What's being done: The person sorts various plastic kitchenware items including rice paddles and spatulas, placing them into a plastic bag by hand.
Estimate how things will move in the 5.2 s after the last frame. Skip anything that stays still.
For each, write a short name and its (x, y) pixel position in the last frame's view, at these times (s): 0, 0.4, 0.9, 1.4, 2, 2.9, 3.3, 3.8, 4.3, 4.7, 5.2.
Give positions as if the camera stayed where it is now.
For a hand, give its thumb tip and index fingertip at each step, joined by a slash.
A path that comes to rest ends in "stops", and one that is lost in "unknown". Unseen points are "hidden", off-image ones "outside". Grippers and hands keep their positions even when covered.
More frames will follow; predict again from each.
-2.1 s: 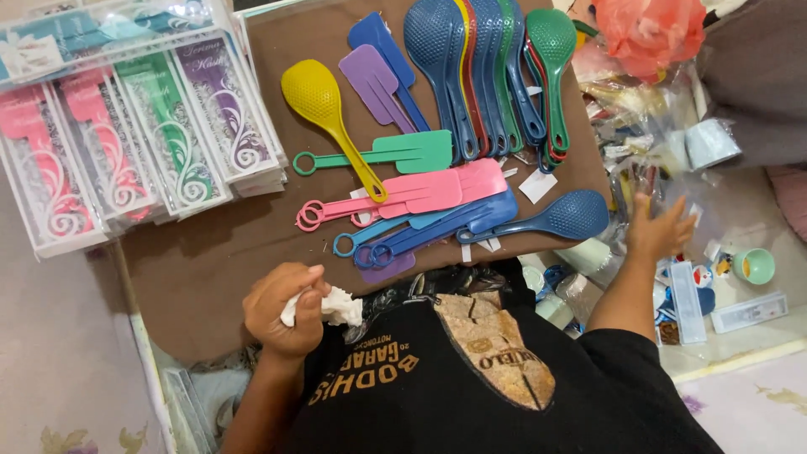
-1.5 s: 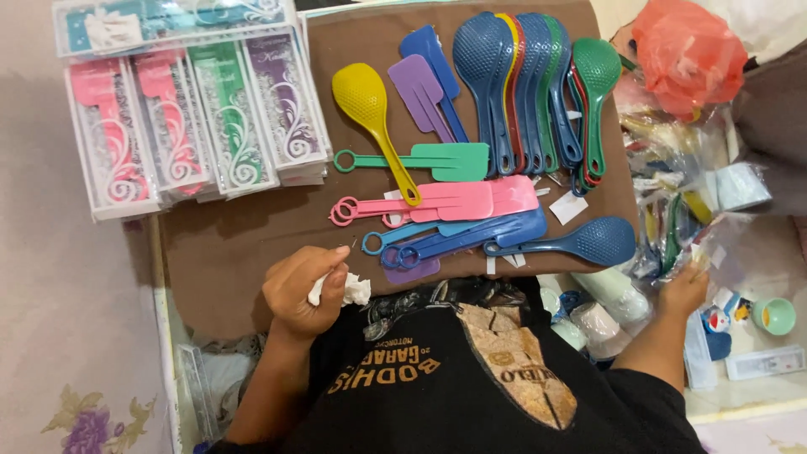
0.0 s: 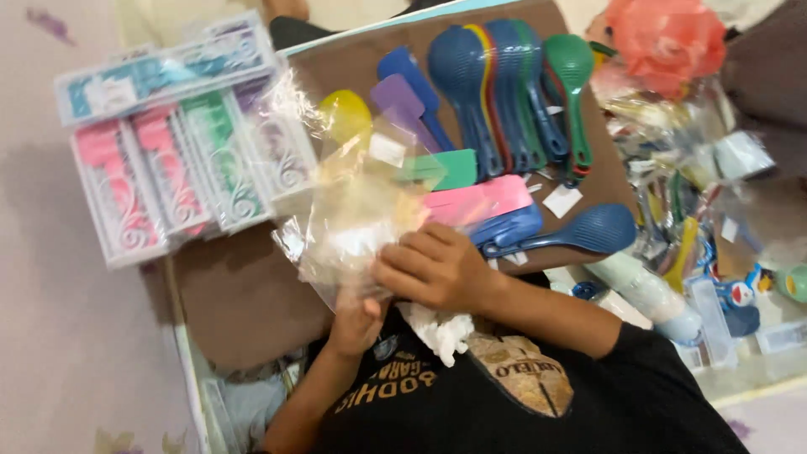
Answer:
crumpled white tissue: (441, 330) (441, 330) (410, 310) hidden hidden hidden hidden hidden hidden hidden hidden
stack of clear plastic bags: (353, 214) (355, 224) (366, 222) (365, 203) stops
dark blue rice paddle: (577, 233) (577, 233) (577, 233) (577, 233) (532, 230) (585, 208) (481, 367) (538, 251) (461, 342) (439, 321) (571, 285)
clear plastic bag: hidden hidden hidden hidden hidden (354, 336) (392, 379) (343, 332) (379, 326) (357, 291) (319, 302)
left hand: (366, 311)/(390, 268) (343, 260)/(348, 250) (347, 264)/(350, 246) (347, 286)/(253, 246) (305, 294)/(290, 262) (319, 388)/(298, 384) (403, 382)/(383, 344) (316, 268)/(350, 268) (381, 243)/(375, 250) (342, 276)/(332, 252) (386, 277)/(375, 273)
right hand: (373, 274)/(377, 265) (398, 316)/(387, 297) (444, 346)/(408, 336) (472, 344)/(425, 318) (522, 251)/(515, 226) (605, 219)/(593, 192) (443, 356)/(452, 352) (530, 276)/(486, 229) (431, 381)/(402, 277) (448, 320)/(405, 269) (681, 369)/(606, 263)

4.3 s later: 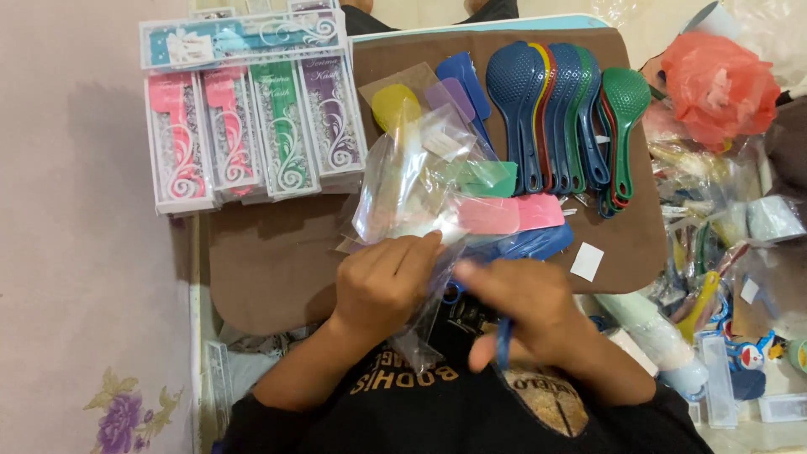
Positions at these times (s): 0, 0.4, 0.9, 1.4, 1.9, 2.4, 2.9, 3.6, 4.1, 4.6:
dark blue rice paddle: (503, 340) (475, 318) (620, 307) (580, 303) (542, 300) (554, 339) (554, 330) (460, 333) (459, 328) (458, 320)
clear plastic bag: (422, 309) (415, 269) (371, 273) (426, 263) (428, 280) (454, 318) (453, 318) (443, 332) (444, 326) (445, 318)
left hand: (440, 229)/(433, 234) (405, 251)/(399, 226) (440, 262)/(431, 256) (429, 255)/(425, 240) (440, 280)/(443, 228) (458, 329)/(479, 277) (465, 335)/(463, 301) (444, 339)/(430, 328) (447, 331)/(432, 328) (447, 329)/(436, 324)
right hand: (466, 372)/(456, 266) (481, 320)/(452, 260) (743, 409)/(669, 292) (656, 412)/(628, 338) (579, 348)/(564, 320) (531, 358)/(525, 343) (597, 337)/(656, 290) (457, 349)/(471, 342) (457, 348)/(473, 327) (453, 334)/(473, 315)

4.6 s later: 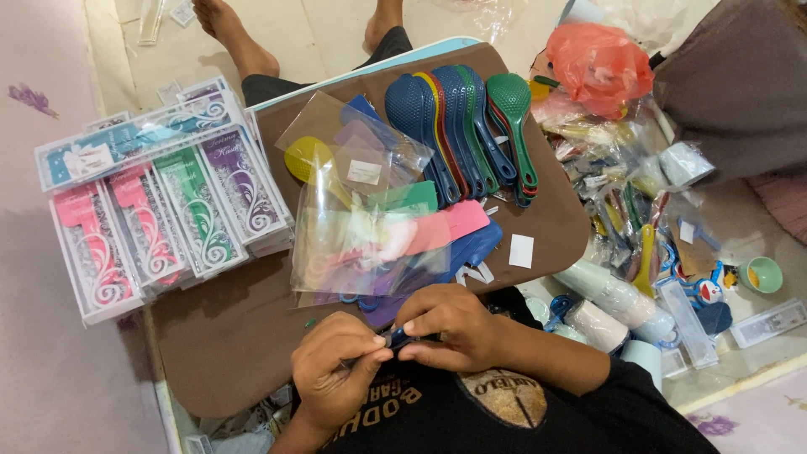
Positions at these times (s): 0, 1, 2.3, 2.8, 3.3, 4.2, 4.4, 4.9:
stack of clear plastic bags: (361, 224) (361, 224) (361, 224) (352, 223) (361, 225) (336, 249) (341, 243) (349, 242)
dark blue rice paddle: (397, 338) (367, 328) (126, 200) stops
clear plastic bag: (391, 339) (366, 320) (133, 199) stops
clear plastic bag: hidden hidden hidden hidden (388, 149) (312, 291) (316, 292) (259, 327)
left hand: (394, 349)/(382, 347) (377, 345)/(313, 291) (214, 359)/(187, 342) (363, 305)/(345, 265) (366, 305)/(353, 273) (371, 350)/(370, 284) (347, 321)/(365, 291) (343, 330)/(350, 299)
right hand: (402, 352)/(409, 329) (416, 313)/(409, 279) (401, 136)/(384, 106) (414, 184)/(395, 161) (417, 151)/(407, 157) (387, 320)/(381, 316) (382, 319)/(379, 319) (499, 186)/(512, 144)

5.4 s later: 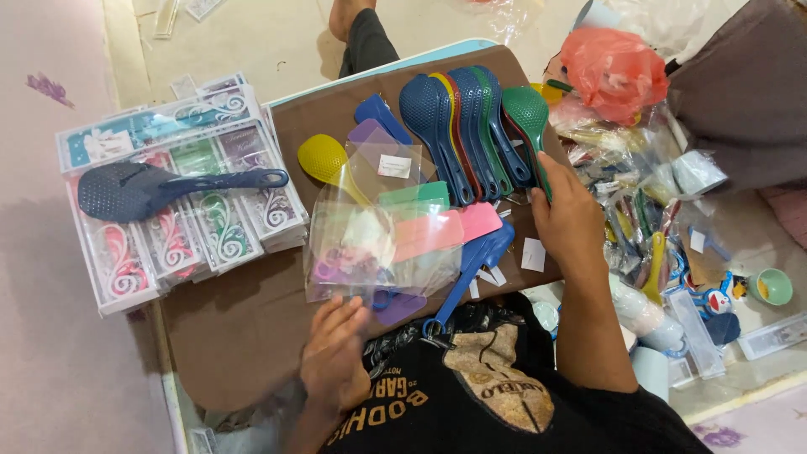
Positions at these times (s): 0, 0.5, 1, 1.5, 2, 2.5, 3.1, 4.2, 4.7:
green rice paddle: (532, 132) (540, 129) (537, 132) (566, 108) (423, 220) (403, 241) (382, 240) (378, 252) (374, 244)
clear plastic bag: (338, 359) (367, 372) (359, 364) (323, 319) (263, 268) (234, 244) (212, 251) (341, 248) (364, 245)
left hand: (359, 335)/(366, 340) (354, 338)/(350, 341) (362, 338)/(353, 345) (337, 324)/(325, 320) (242, 261)/(225, 256) (280, 245)/(243, 244) (271, 244)/(229, 245) (372, 264)/(341, 243) (415, 271)/(393, 243)
right hand: (538, 195)/(543, 155) (544, 189)/(550, 156) (553, 191)/(552, 157) (578, 182)/(578, 154) (481, 258)/(477, 242) (473, 282)/(465, 260) (470, 277)/(455, 257) (471, 282)/(448, 265) (460, 280)/(458, 258)

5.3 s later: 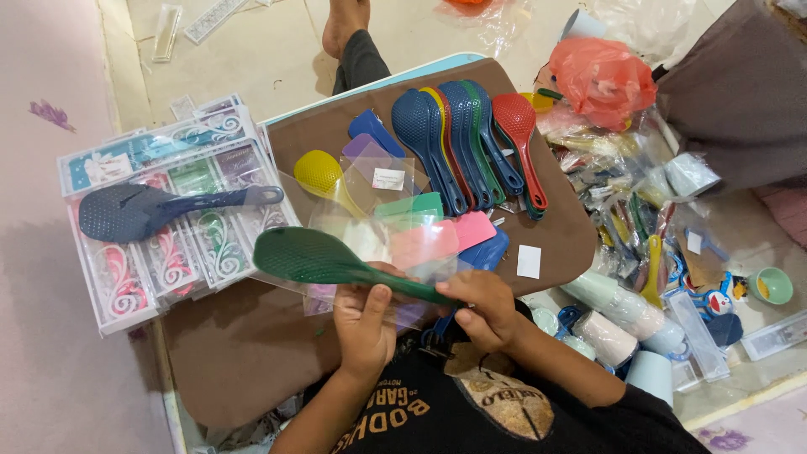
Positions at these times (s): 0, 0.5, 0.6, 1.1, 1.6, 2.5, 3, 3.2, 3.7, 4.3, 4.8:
green rice paddle: (340, 265) (344, 257) (343, 254) (349, 252) (353, 242) (343, 243) (346, 240) (340, 244) (370, 237) (344, 250) (333, 255)
clear plastic bag: (347, 262) (354, 257) (353, 255) (357, 255) (361, 250) (352, 250) (353, 247) (350, 250) (376, 245) (354, 259) (344, 264)
left hand: (386, 290)/(380, 274) (396, 295)/(388, 276) (396, 295)/(387, 278) (392, 297)/(384, 274) (384, 292)/(377, 277) (384, 292)/(378, 265) (386, 291)/(379, 263) (385, 291)/(377, 263) (406, 284)/(397, 251) (412, 319)/(391, 271) (409, 320)/(395, 295)
right hand: (457, 314)/(438, 288) (447, 316)/(438, 289) (446, 315)/(437, 288) (455, 333)/(428, 310) (438, 334)/(419, 312) (420, 333)/(412, 289) (418, 333)/(410, 290) (420, 328)/(410, 294) (439, 333)/(437, 298) (442, 335)/(435, 314) (444, 327)/(436, 309)

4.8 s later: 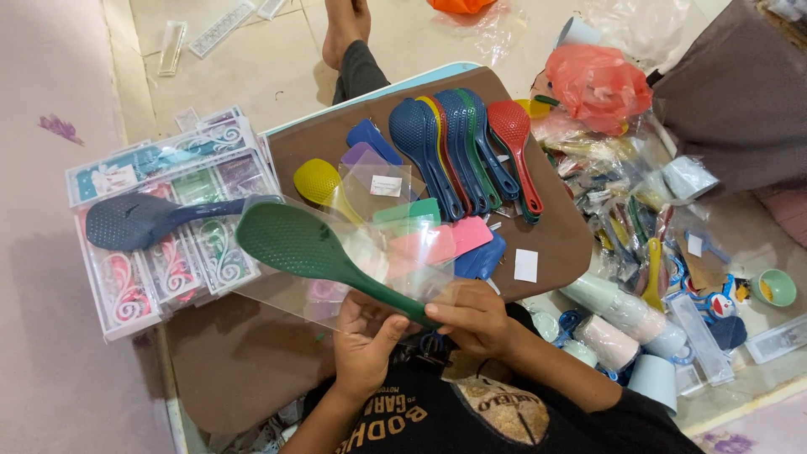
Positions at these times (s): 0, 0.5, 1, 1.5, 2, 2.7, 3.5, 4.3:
green rice paddle: (325, 259) (336, 254) (350, 249) (333, 255) (311, 264) (197, 198) (171, 205) (171, 205)
clear plastic bag: (337, 267) (345, 263) (355, 259) (341, 265) (320, 270) (201, 204) (178, 211) (178, 211)
clear plastic bag: hidden hidden hidden hidden hidden hidden (353, 201) (383, 234)
left hand: (402, 322)/(387, 297) (405, 327)/(389, 293) (409, 324)/(396, 290) (409, 324)/(392, 305) (396, 320)/(381, 299) (377, 320)/(370, 289) (365, 326)/(361, 298) (422, 334)/(426, 309)
right hand: (435, 328)/(427, 310) (430, 344)/(420, 311) (438, 330)/(439, 310) (435, 327)/(430, 294) (420, 325)/(412, 299) (333, 190)/(317, 167) (372, 202)/(360, 185) (416, 267)/(411, 260)

